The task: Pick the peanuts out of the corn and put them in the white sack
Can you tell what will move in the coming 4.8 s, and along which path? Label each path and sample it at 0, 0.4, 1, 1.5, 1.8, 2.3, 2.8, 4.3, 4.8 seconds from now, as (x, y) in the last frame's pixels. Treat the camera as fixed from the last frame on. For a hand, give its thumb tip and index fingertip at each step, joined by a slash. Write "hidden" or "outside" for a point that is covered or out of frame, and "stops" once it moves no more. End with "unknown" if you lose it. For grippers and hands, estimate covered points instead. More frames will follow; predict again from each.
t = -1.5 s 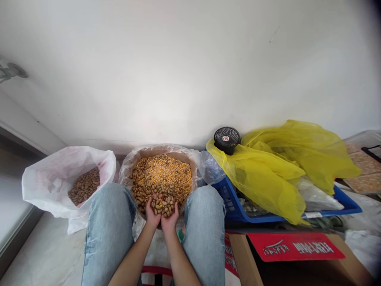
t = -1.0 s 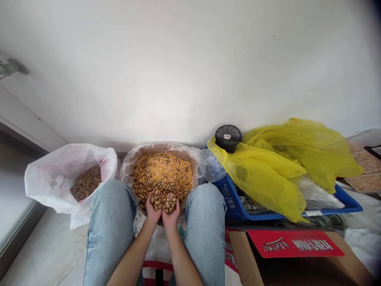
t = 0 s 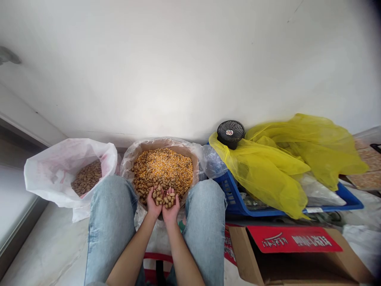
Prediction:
handful of peanuts in shells: (164, 197) (164, 197) (164, 196) (166, 197) (165, 196) (128, 170) hidden hidden hidden
left hand: (154, 190)/(155, 187) (155, 190)/(156, 188) (155, 188)/(156, 185) (158, 189)/(161, 184) (156, 188)/(159, 184) (116, 165)/(120, 160) (54, 172)/(53, 169) (155, 205)/(159, 201) (145, 202)/(148, 201)
right hand: (177, 195)/(173, 190) (174, 194)/(172, 189) (177, 194)/(174, 189) (177, 194)/(174, 190) (175, 193)/(172, 188) (134, 160)/(130, 159) (129, 153)/(122, 156) (176, 189)/(175, 188) (175, 190)/(175, 188)

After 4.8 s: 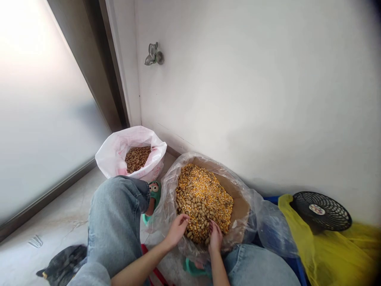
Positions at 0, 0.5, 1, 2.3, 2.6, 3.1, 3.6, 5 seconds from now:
handful of peanuts in shells: hidden hidden hidden (206, 211) (209, 212) (215, 217) (212, 219) (212, 221)
left hand: (189, 219)/(190, 219) (190, 221)/(192, 219) (192, 208)/(192, 202) (205, 201)/(207, 201) (207, 202)/(210, 202) (208, 201)/(213, 202) (202, 203)/(208, 203) (207, 207)/(211, 207)
right hand: (213, 224)/(211, 220) (213, 223)/(210, 220) (219, 226)/(216, 221) (217, 212)/(210, 204) (218, 214)/(214, 205) (229, 222)/(223, 216) (230, 226)/(224, 217) (225, 224)/(221, 216)

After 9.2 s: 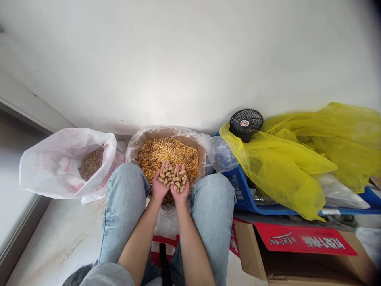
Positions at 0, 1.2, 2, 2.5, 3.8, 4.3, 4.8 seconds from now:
handful of peanuts in shells: (172, 177) (169, 182) (172, 179) (171, 179) (114, 154) hidden hidden
left hand: (160, 170)/(163, 163) (162, 174)/(164, 172) (159, 171)/(162, 166) (160, 170)/(162, 164) (100, 149)/(100, 145) (36, 187)/(38, 180) (94, 156)/(99, 149)
right hand: (185, 176)/(182, 169) (177, 176)/(171, 175) (184, 177)/(182, 168) (185, 177)/(182, 168) (120, 142)/(115, 143) (89, 135)/(83, 141) (191, 175)/(186, 172)

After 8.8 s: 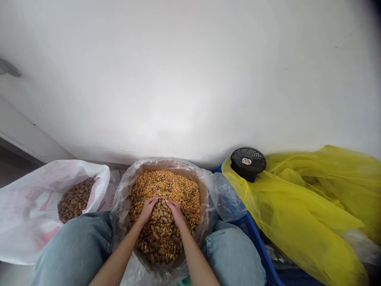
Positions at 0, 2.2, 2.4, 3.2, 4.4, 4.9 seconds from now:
left hand: (158, 198)/(162, 199) (161, 173)/(165, 176) (161, 176)/(165, 179) (157, 203)/(160, 202) (148, 219)/(150, 212) (159, 226)/(158, 214)
right hand: (166, 201)/(163, 200) (170, 175)/(166, 176) (171, 178)/(167, 180) (169, 208)/(168, 205) (181, 228)/(177, 220) (163, 238)/(165, 221)

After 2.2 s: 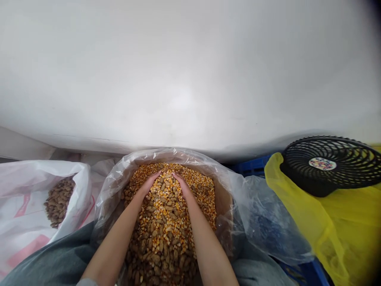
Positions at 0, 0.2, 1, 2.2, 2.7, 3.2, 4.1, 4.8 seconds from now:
left hand: (162, 171)/(167, 172) (161, 177)/(167, 178) (152, 228)/(158, 223) (139, 251)/(144, 236) (157, 261)/(155, 239) (144, 233)/(145, 218) (152, 261)/(160, 252) (144, 282)/(156, 267)
right hand: (173, 174)/(169, 173) (175, 179)/(170, 179) (172, 233)/(171, 222) (190, 271)/(184, 248) (164, 275)/(166, 250) (180, 254)/(180, 233) (182, 274)/(172, 257) (184, 283)/(173, 260)

